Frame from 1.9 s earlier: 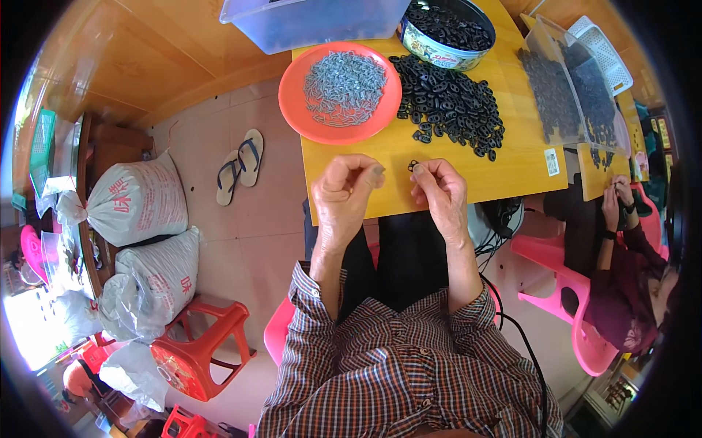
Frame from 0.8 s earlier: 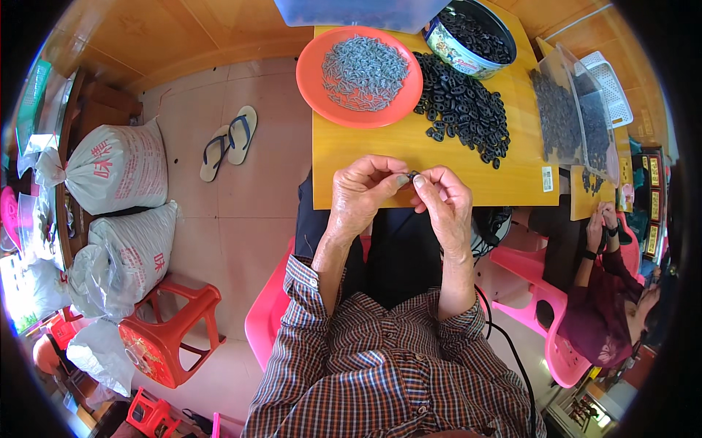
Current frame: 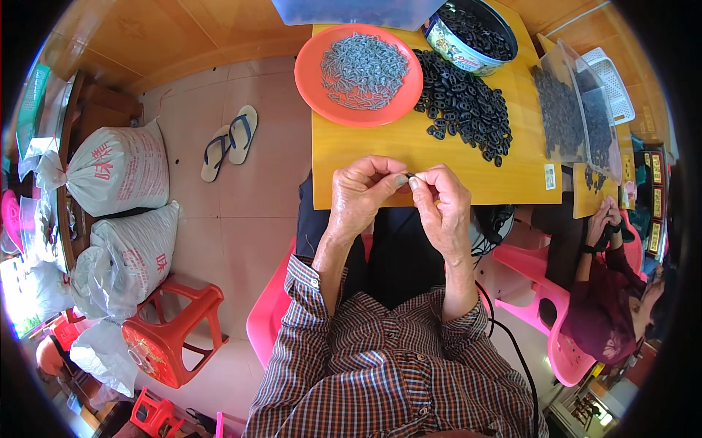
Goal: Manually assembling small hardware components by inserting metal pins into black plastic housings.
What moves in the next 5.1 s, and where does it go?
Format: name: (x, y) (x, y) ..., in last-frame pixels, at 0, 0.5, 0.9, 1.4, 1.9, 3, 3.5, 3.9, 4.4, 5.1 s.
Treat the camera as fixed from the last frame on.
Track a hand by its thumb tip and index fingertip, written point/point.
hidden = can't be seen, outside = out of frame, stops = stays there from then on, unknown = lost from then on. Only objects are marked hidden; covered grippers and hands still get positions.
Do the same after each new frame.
small black plastic insert: (410, 176) (413, 171) (408, 171) (411, 171) (408, 171) (425, 158) (430, 155) (443, 156) (447, 157) (444, 163)
black oval plastic housing: hidden hidden hidden hidden hidden hidden (424, 127) (424, 127) (424, 139) (417, 145)
bent metal pin: (406, 176) (406, 171) (402, 172) (406, 172) (404, 173) (421, 155) (425, 154) hidden hidden hidden
left hand: (400, 178)/(401, 168) (395, 171)/(401, 162) (396, 167)/(399, 168) (399, 168)/(401, 168) (397, 169)/(400, 170) outside outside (416, 159)/(418, 151) (424, 144)/(424, 137) (413, 149)/(416, 140)
right hand: (416, 181)/(422, 184) (417, 177)/(417, 180) (413, 177)/(413, 179) (416, 178)/(420, 179) (412, 176)/(413, 184) (429, 161)/(430, 165) (438, 160)/(438, 156) (445, 160)/(444, 152) (450, 161)/(448, 152) (448, 166)/(445, 160)

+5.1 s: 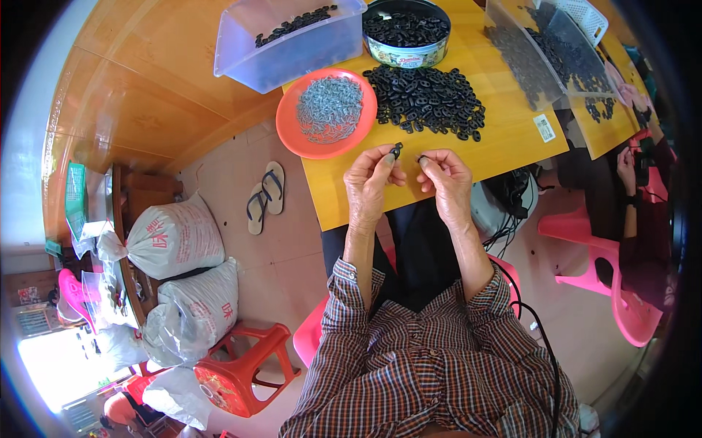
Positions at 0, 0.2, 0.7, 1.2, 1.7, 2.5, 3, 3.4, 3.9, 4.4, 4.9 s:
black oval plastic housing: (395, 152) (394, 155) (391, 156) (394, 157) (394, 161) (398, 162) (400, 161) stops
left hand: (388, 157)/(390, 148) (388, 159)/(390, 150) (385, 161)/(385, 146) (393, 166)/(390, 146) (394, 168)/(391, 151) (396, 169)/(393, 153) (395, 167)/(396, 150) (398, 170)/(398, 150) (400, 172)/(399, 151) (401, 173)/(400, 152) (401, 173)/(402, 156)
right hand: (425, 160)/(422, 155) (423, 159)/(421, 155) (422, 158)/(421, 149) (422, 158)/(419, 149) (419, 159)/(417, 152) (420, 166)/(419, 155) (415, 167)/(414, 156) stops

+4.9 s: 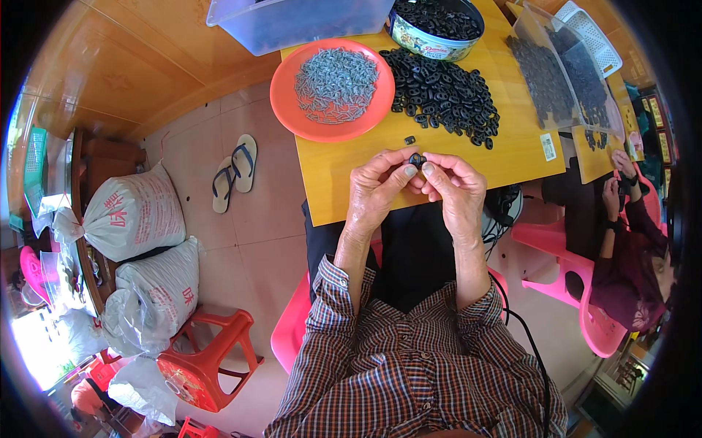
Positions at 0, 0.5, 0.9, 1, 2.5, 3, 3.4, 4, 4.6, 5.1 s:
black oval plastic housing: (416, 160) (416, 162) (417, 163) (416, 164) (336, 157) stops
small black plastic insert: (409, 139) (409, 139) (409, 139) (409, 139) (409, 139) (412, 151) (408, 163) (404, 169) stops
left hand: (410, 169)/(415, 151) (410, 169)/(416, 151) (409, 171)/(415, 155) (410, 171)/(416, 156) (340, 164)/(332, 153) (341, 169)/(338, 157) (400, 171)/(401, 165) (402, 173)/(401, 175) stops
right hand: (429, 167)/(427, 156) (428, 168)/(426, 159) (427, 168)/(425, 162) (427, 167)/(426, 162) (417, 146)/(417, 136) (416, 153)/(422, 149) (418, 164)/(415, 166) (413, 172)/(411, 178) (410, 173)/(414, 187) (413, 178)/(414, 178)

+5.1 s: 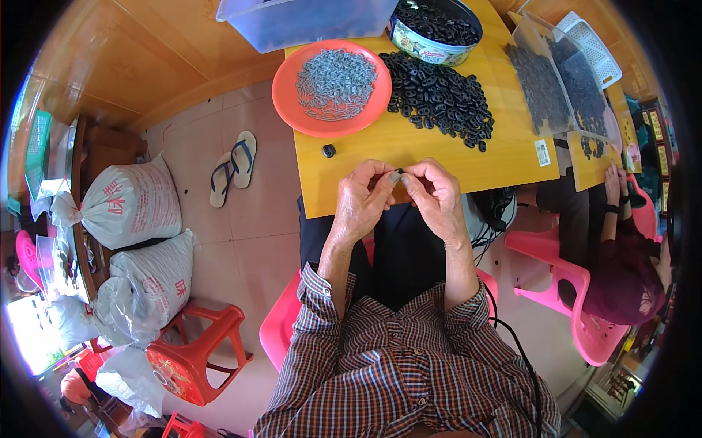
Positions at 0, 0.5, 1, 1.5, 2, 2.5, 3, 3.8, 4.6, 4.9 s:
small black plastic insert: (399, 172) (423, 159) (420, 159) (417, 158) (416, 158) (419, 158) (418, 157) (416, 158) (408, 150) (409, 150)
left hand: (394, 173)/(393, 174) (390, 152)/(389, 148) (387, 140)/(380, 133) (378, 126)/(360, 113) (380, 126)/(361, 113) (377, 128)/(368, 114) (364, 121)/(366, 117) (385, 148)/(399, 148) (388, 148)/(402, 149) (391, 148)/(403, 148)
right hand: (406, 176)/(407, 176) (425, 164)/(424, 167) (422, 163)/(423, 167) (422, 163)/(422, 165) (421, 162)/(421, 165) (422, 162)/(421, 164) (421, 162)/(421, 164) (420, 164)/(418, 164) (415, 158)/(411, 160) (415, 159)/(411, 161)

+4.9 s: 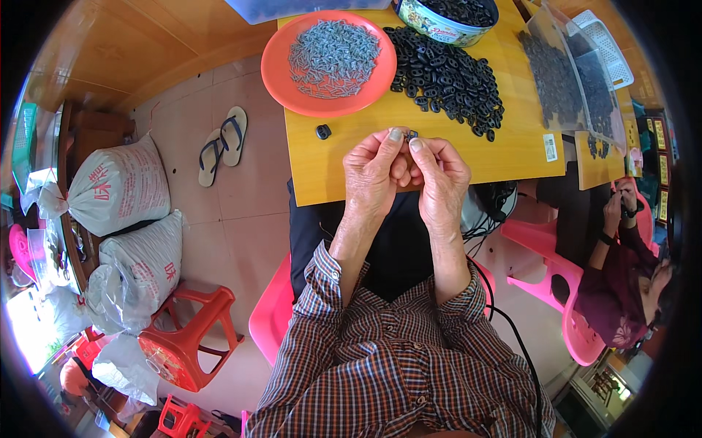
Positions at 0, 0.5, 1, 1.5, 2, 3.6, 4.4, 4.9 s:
small black plastic insert: (412, 135) (415, 136) (412, 137) (422, 139) (422, 141) (445, 135) stops
bent metal pin: (406, 134) (409, 135) (413, 135) (417, 136) (417, 142) (443, 136) stops
left hand: (392, 131)/(405, 132) (397, 134)/(408, 133) (400, 134)/(410, 140) (406, 135)/(414, 136) (406, 138)/(412, 141) (402, 134)/(410, 113) (401, 119)/(401, 104) (405, 146)/(406, 120)
right hand: (419, 145)/(414, 146) (420, 143)/(416, 147) (417, 145)/(414, 147) (428, 146)/(423, 146) (428, 147)/(422, 149) (447, 141)/(446, 142) stops

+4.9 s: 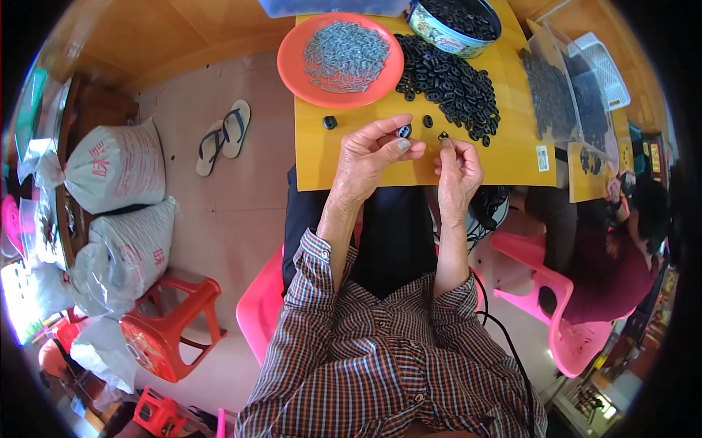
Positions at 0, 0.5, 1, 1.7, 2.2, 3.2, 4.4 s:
small black plastic insert: (443, 136) (433, 141) (424, 144) (422, 145) (422, 146) (425, 151) hidden
black oval plastic housing: (405, 131) (405, 134) (407, 137) (412, 141) (412, 143) (416, 149) (334, 139)
bent metal pin: (440, 138) (426, 140) (417, 145) hidden hidden hidden hidden
left hand: (405, 142)/(408, 119) (406, 147)/(408, 121) (409, 150)/(410, 123) (413, 154)/(416, 129) (414, 154)/(417, 133) (415, 157)/(419, 146) (337, 149)/(327, 131)
right hand: (445, 141)/(443, 142) (437, 147)/(434, 149) (428, 149)/(424, 152) (426, 150)/(423, 154) (427, 150)/(424, 155) (427, 156)/(424, 162) (413, 151)/(414, 149)

